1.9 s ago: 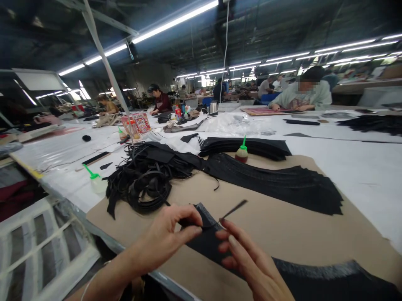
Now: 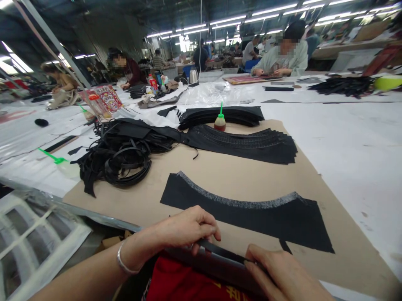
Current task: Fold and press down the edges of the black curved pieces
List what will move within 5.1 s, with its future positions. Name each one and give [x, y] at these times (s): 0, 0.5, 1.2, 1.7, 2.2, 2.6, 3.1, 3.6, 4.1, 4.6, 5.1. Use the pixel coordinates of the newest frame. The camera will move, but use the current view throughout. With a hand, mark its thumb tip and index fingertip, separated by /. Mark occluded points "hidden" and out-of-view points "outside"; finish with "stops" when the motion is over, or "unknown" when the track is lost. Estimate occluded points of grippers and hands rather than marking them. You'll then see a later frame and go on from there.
black curved fabric panel: [245, 219] [245, 219] [235, 217] [234, 216] [234, 216] [234, 216] [233, 214] [238, 213] [234, 207] stops
narrow black strip: [226, 253] [235, 246] [231, 205] [231, 205] [231, 205] [232, 205] [231, 204] [238, 204] [231, 203] stops
left hand: [216, 234]/[222, 246] [218, 236]/[220, 243] [218, 201]/[222, 203] [218, 200]/[222, 203] [219, 200]/[222, 203] [219, 199]/[221, 202] [220, 198]/[221, 201] [226, 204]/[236, 206] [224, 213]/[245, 209] [224, 215]/[249, 210] [243, 221]/[264, 214]

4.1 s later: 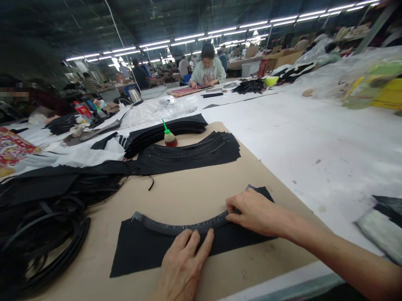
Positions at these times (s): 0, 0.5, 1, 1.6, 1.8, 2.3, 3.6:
left hand: [194, 248]/[213, 230] [195, 249]/[217, 229] [216, 246]/[232, 224] [220, 238]/[233, 219] [220, 236]/[233, 218] [222, 232]/[233, 219] [180, 229]/[191, 221]
right hand: [230, 214]/[235, 217] [230, 212]/[235, 216] [231, 212]/[239, 211] [253, 196]/[254, 200] [253, 195]/[256, 200] [252, 196]/[255, 192] [219, 232]/[205, 232]

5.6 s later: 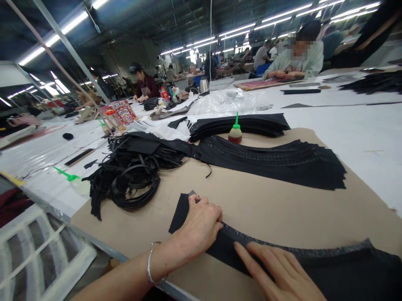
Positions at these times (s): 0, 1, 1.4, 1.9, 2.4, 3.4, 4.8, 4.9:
black curved fabric panel: [242, 258] [242, 258] [242, 258] [242, 258] [242, 258] [242, 258] [200, 237] [199, 238]
narrow black strip: [251, 247] [237, 239] [230, 235] [221, 227] [221, 227] [220, 227] hidden hidden
left hand: [221, 224]/[219, 226] [201, 207]/[200, 206] [202, 207]/[200, 203] [191, 198]/[194, 196] [192, 198]/[196, 194] [186, 202]/[195, 204] [180, 195]/[191, 199] [180, 201]/[191, 202]
right hand: [271, 273]/[237, 247] [246, 256]/[221, 233] [236, 249]/[213, 225] [217, 237]/[206, 218] [213, 234]/[205, 217] [215, 230]/[204, 217] [206, 217]/[195, 206] [206, 217]/[195, 205]

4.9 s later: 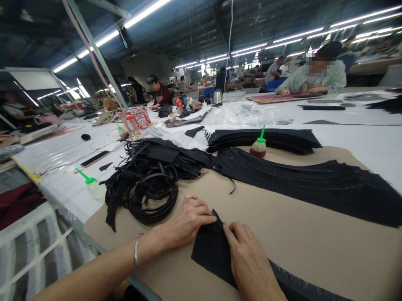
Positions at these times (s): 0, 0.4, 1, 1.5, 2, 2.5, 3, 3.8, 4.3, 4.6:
black curved fabric panel: [229, 269] [232, 272] [231, 270] [229, 269] [227, 268] [234, 273] [261, 296] outside outside outside
left hand: [206, 220]/[218, 222] [205, 228]/[218, 224] [207, 231]/[219, 223] [203, 231]/[215, 224] [204, 233]/[216, 224] [204, 233]/[216, 226] [218, 232]/[225, 228] [228, 242]/[247, 252] [234, 254]/[250, 255] [232, 257]/[250, 258]
right hand: [235, 243]/[221, 225] [234, 236]/[217, 222] [232, 234]/[216, 220] [231, 235]/[214, 219] [230, 237]/[213, 215] [226, 234]/[213, 207] [241, 248]/[236, 240] [255, 261]/[247, 258] [265, 267]/[256, 271] [278, 278]/[267, 283]

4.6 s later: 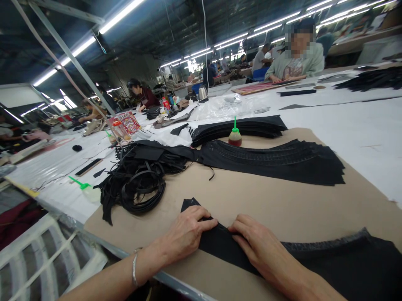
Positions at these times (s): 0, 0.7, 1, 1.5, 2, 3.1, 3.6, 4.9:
black curved fabric panel: [246, 262] [254, 265] [259, 265] [256, 263] [251, 263] [250, 273] [249, 269] [266, 282]
left hand: [205, 226]/[220, 225] [218, 241]/[234, 233] [218, 242]/[235, 234] [231, 251]/[243, 234] [204, 230]/[212, 218] [196, 235]/[206, 223] [222, 239]/[233, 233] [230, 264]/[257, 253]
right hand: [238, 235]/[230, 239] [242, 236]/[234, 244] [250, 242]/[246, 251] [256, 246]/[246, 252] [259, 255]/[249, 261] [248, 252]/[246, 259] [245, 253]/[243, 249] [276, 265]/[270, 275]

